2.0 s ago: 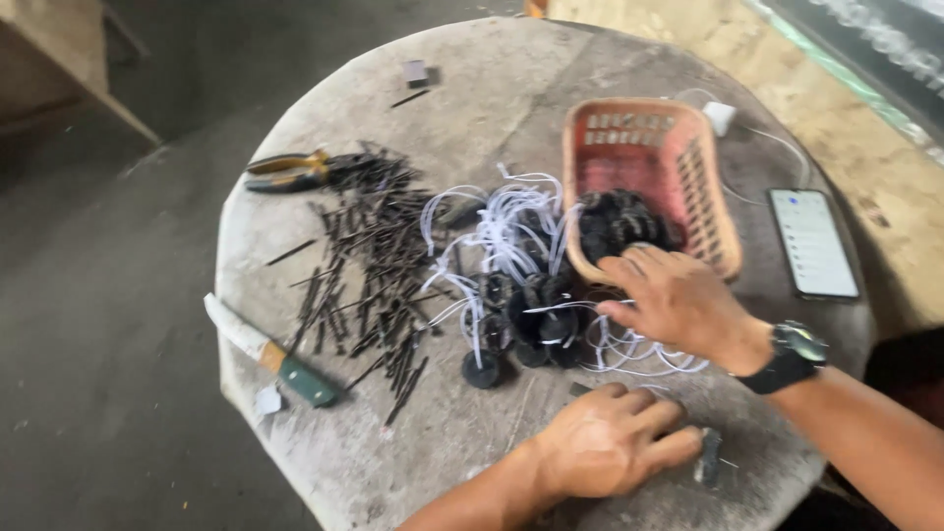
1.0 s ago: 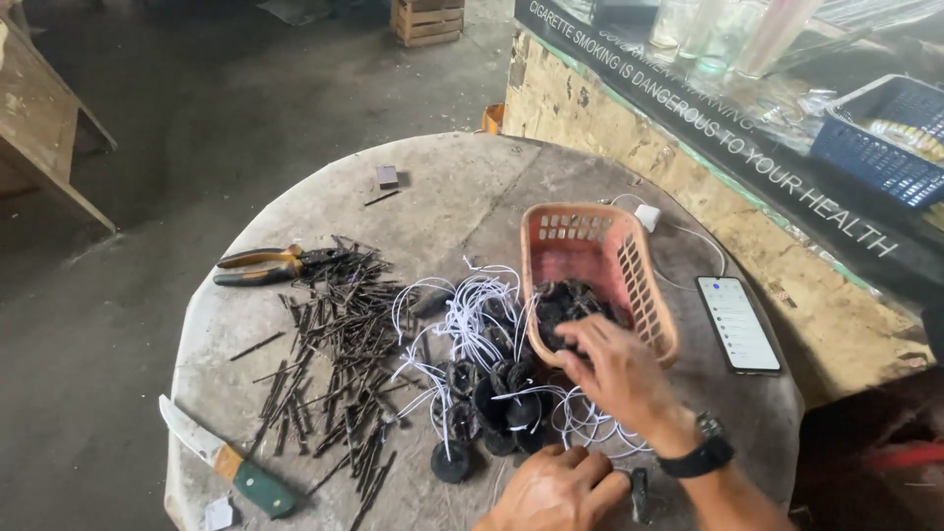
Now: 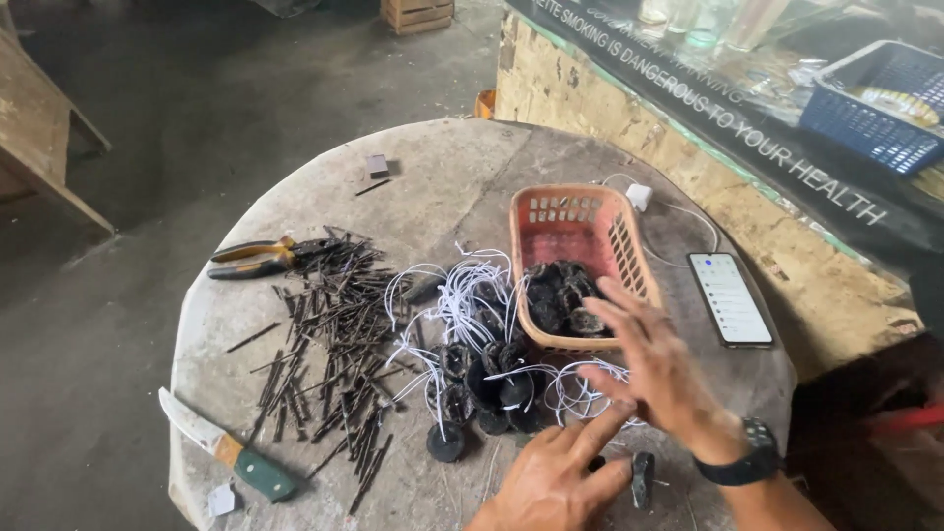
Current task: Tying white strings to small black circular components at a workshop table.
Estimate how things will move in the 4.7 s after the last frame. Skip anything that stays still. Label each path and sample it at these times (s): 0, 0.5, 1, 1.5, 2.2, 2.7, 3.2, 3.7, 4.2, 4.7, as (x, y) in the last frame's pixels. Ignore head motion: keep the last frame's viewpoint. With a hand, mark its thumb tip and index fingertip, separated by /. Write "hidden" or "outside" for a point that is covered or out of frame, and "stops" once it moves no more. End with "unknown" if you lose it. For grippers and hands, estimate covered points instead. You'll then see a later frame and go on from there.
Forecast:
black round disc: (643, 479) (635, 480) (650, 503) outside (641, 481) (641, 465) (618, 441) (661, 473) hidden hidden
orange plastic basket: (581, 265) (581, 265) (581, 265) (581, 265) (581, 265) (581, 265) (587, 265) (589, 261) (555, 261) (555, 261)
thin hook tool with dark handle: hidden hidden hidden (584, 489) hidden hidden hidden hidden (514, 481) hidden
black disc with tied string: (445, 441) (445, 441) (445, 441) (445, 441) (445, 441) (445, 441) (445, 441) (445, 441) (445, 441) (480, 460)
left hand: (613, 469)/(613, 469) (609, 471)/(620, 461) (619, 497)/(625, 492) outside (617, 476)/(637, 453) (627, 448)/(625, 455) (599, 453)/(597, 434) (635, 499)/(639, 469) (590, 525)/(612, 515) (604, 498)/(633, 491)
right hand: (582, 367)/(591, 300) (544, 369)/(553, 323) (557, 389)/(554, 337) (568, 380)/(547, 323) (544, 361)/(552, 326) (545, 350)/(549, 321) (614, 341)/(609, 309) (635, 336)/(620, 320) (460, 423)/(422, 429) (491, 452)/(461, 435)

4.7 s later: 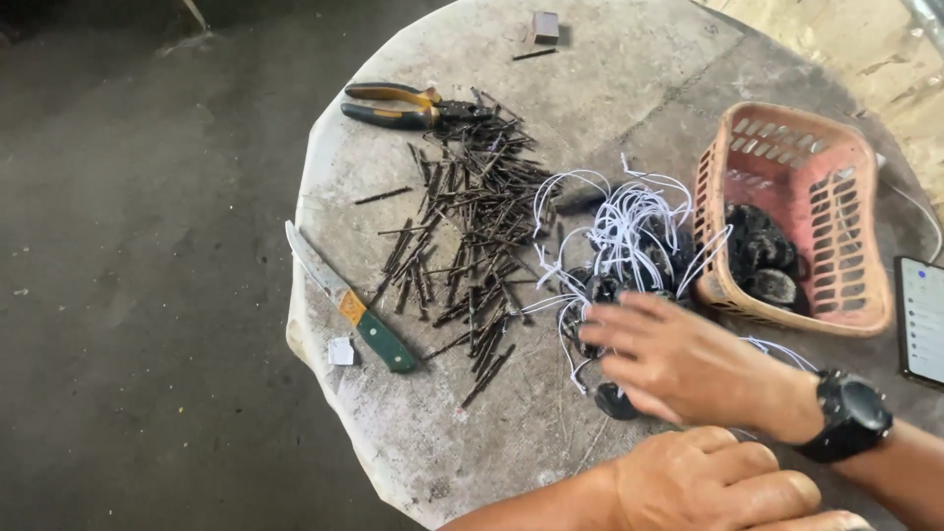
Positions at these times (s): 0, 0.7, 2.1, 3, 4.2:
black round disc: hidden (829, 482) (820, 464) (800, 459) (757, 386)
left hand: (793, 499)/(853, 513) (770, 455)/(826, 460) (772, 445)/(815, 440) (781, 464)/(798, 423) (735, 395)/(737, 367)
right hand: (630, 394)/(607, 369) (637, 200)/(627, 205) (531, 232)/(539, 243) (537, 229)/(544, 228) (816, 286)/(790, 275)

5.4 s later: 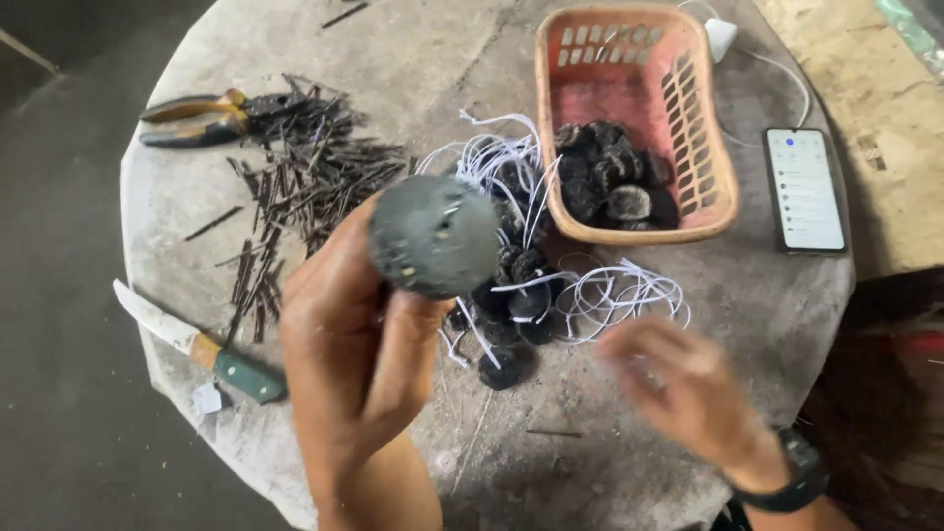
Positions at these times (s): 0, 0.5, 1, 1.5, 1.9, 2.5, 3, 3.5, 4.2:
black round disc: (434, 236) (449, 315) (656, 229) (683, 262) (608, 203) (606, 213) (625, 222) (569, 200) (633, 223)
white string: (619, 299) (596, 294) (719, 302) (668, 327) (643, 306) (744, 260) (670, 302) (654, 309) (797, 298)
left hand: (435, 257)/(455, 213) (426, 347)/(461, 335) (669, 302)/(641, 244) (668, 278)/(674, 273) (600, 239)/(574, 251) (628, 267)/(629, 226) (636, 277)/(623, 249) (590, 251)/(561, 233) (660, 270)/(639, 236)
right hand: (606, 368)/(600, 355) (609, 292)/(611, 286) (751, 298)/(750, 297) (701, 304)/(712, 253) (697, 282)/(703, 236) (899, 237)/(842, 238) (935, 250)/(887, 210) (664, 376)/(636, 383) outside

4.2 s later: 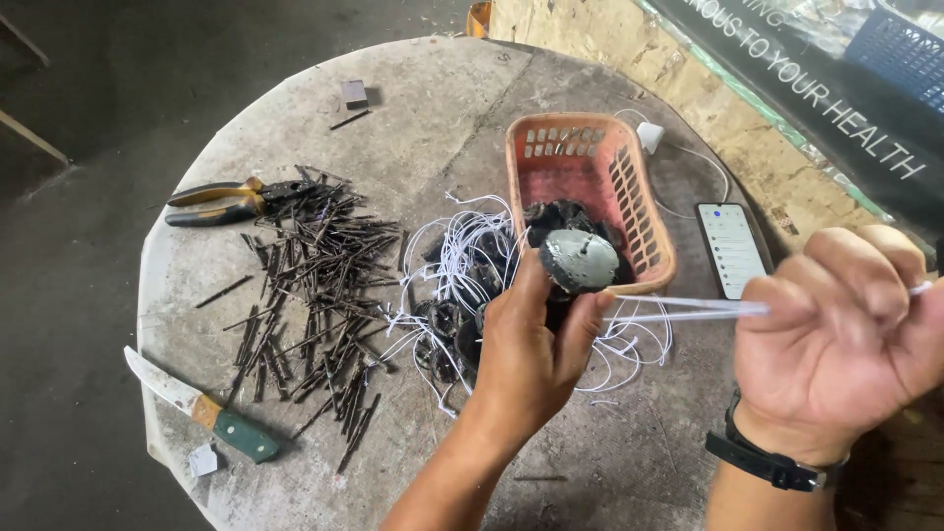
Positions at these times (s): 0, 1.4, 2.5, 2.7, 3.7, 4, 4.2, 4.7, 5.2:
black round disc: (578, 261) (632, 312) (667, 290) (659, 289) (591, 347) (586, 356) (584, 369) (580, 376) (579, 381)
white string: (693, 307) (701, 275) (709, 308) (702, 308) (622, 338) (618, 345) (611, 355) (610, 362) (607, 366)
left hand: (600, 295)/(583, 271) (610, 320)/(596, 329) (627, 319)/(650, 294) (620, 325)/(645, 302) (532, 483)/(526, 475) (502, 456)/(493, 452) (348, 418)/(346, 418) (326, 356)/(328, 353) (347, 314)/(346, 325)
right hand: (935, 294)/(913, 289) (674, 284)/(657, 281) (681, 307)/(667, 273) (670, 308)/(653, 270) (605, 363)/(588, 330) (603, 368)/(585, 335) (596, 377)/(577, 351) (593, 385)/(573, 360) (592, 390)/(572, 366)

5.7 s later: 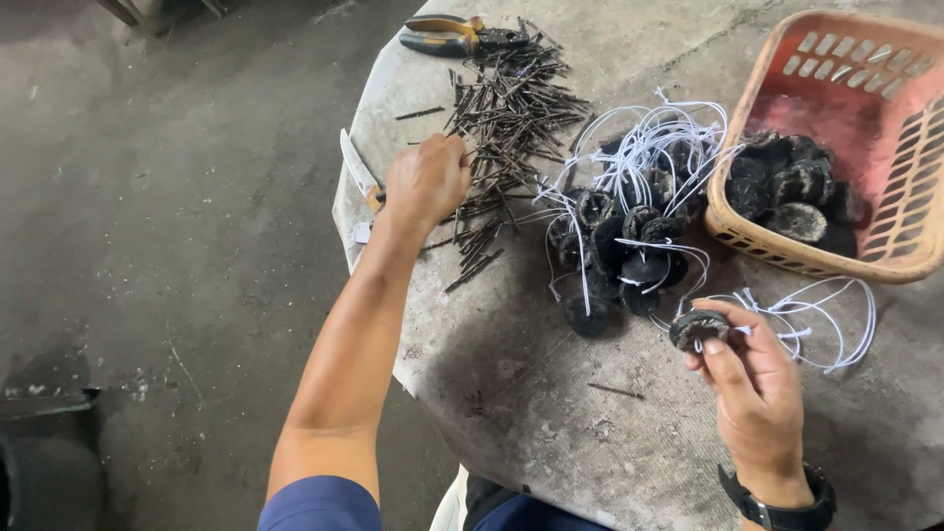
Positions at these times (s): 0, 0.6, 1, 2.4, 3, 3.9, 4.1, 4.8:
black round disc: (699, 330) (693, 332) (721, 319) (716, 315) (721, 317) (727, 330) (724, 325) (654, 237)
white string: (745, 330) (744, 332) (763, 330) (684, 328) (701, 311) (729, 281) (739, 287) (709, 304)
short dark stick: hidden hidden (593, 159) (692, 281) (701, 289) (720, 282) hidden hidden
left hand: (453, 165)/(452, 172) (485, 155)/(486, 168) (580, 185)/(612, 138) (703, 300)/(702, 277) (715, 308)/(704, 288) (724, 304)/(700, 324) (719, 293)/(689, 317) (645, 221)/(649, 243)
right hand: (710, 345)/(701, 312) (707, 344)/(695, 310) (722, 341)/(736, 289) (711, 332)/(732, 284) (717, 331)/(731, 287) (753, 330)/(750, 302) (776, 328)/(766, 307) (804, 355)/(777, 330)

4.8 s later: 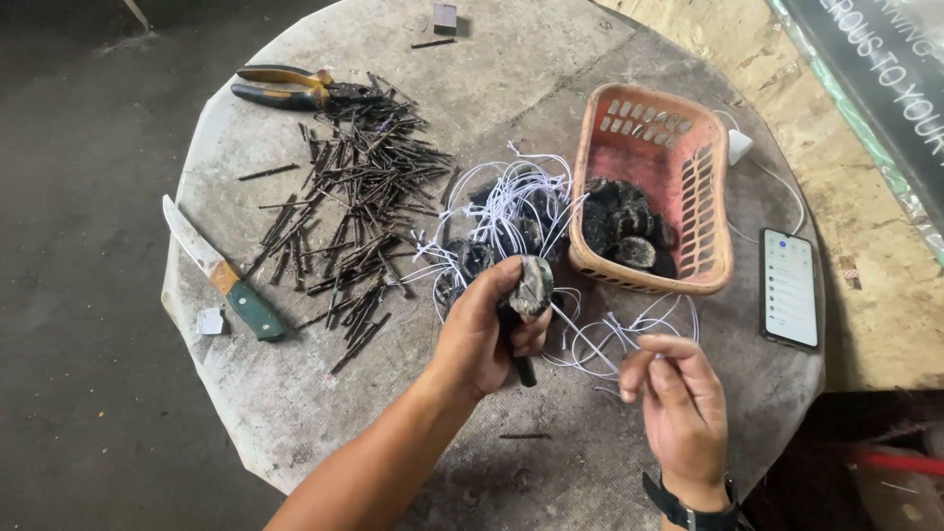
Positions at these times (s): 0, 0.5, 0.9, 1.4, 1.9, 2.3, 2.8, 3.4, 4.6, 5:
black round disc: (533, 286) (592, 348) (557, 234) hidden hidden hidden hidden hidden hidden hidden
white string: (587, 339) (573, 317) (522, 221) (533, 192) (529, 199) hidden hidden hidden hidden hidden
thin hook tool with dark handle: (522, 366) hidden hidden hidden hidden hidden hidden hidden (564, 379) (571, 392)
left hand: (522, 272)/(529, 291) (581, 332)/(564, 349) (485, 237)/(495, 243) (464, 223)/(478, 225) (463, 225)/(480, 227) (532, 281)/(549, 254) (555, 287)/(540, 265) (574, 306)/(565, 283) (685, 486)/(708, 437) (684, 492)/(702, 489)
right hand: (663, 367)/(641, 350) (578, 364)/(586, 332) (569, 225)/(558, 217) (564, 177)/(554, 166) (568, 198)/(563, 187) (534, 156)/(528, 144) (639, 324)/(633, 307) (633, 347)/(628, 336) (598, 335)/(602, 331) (595, 334)/(601, 331)

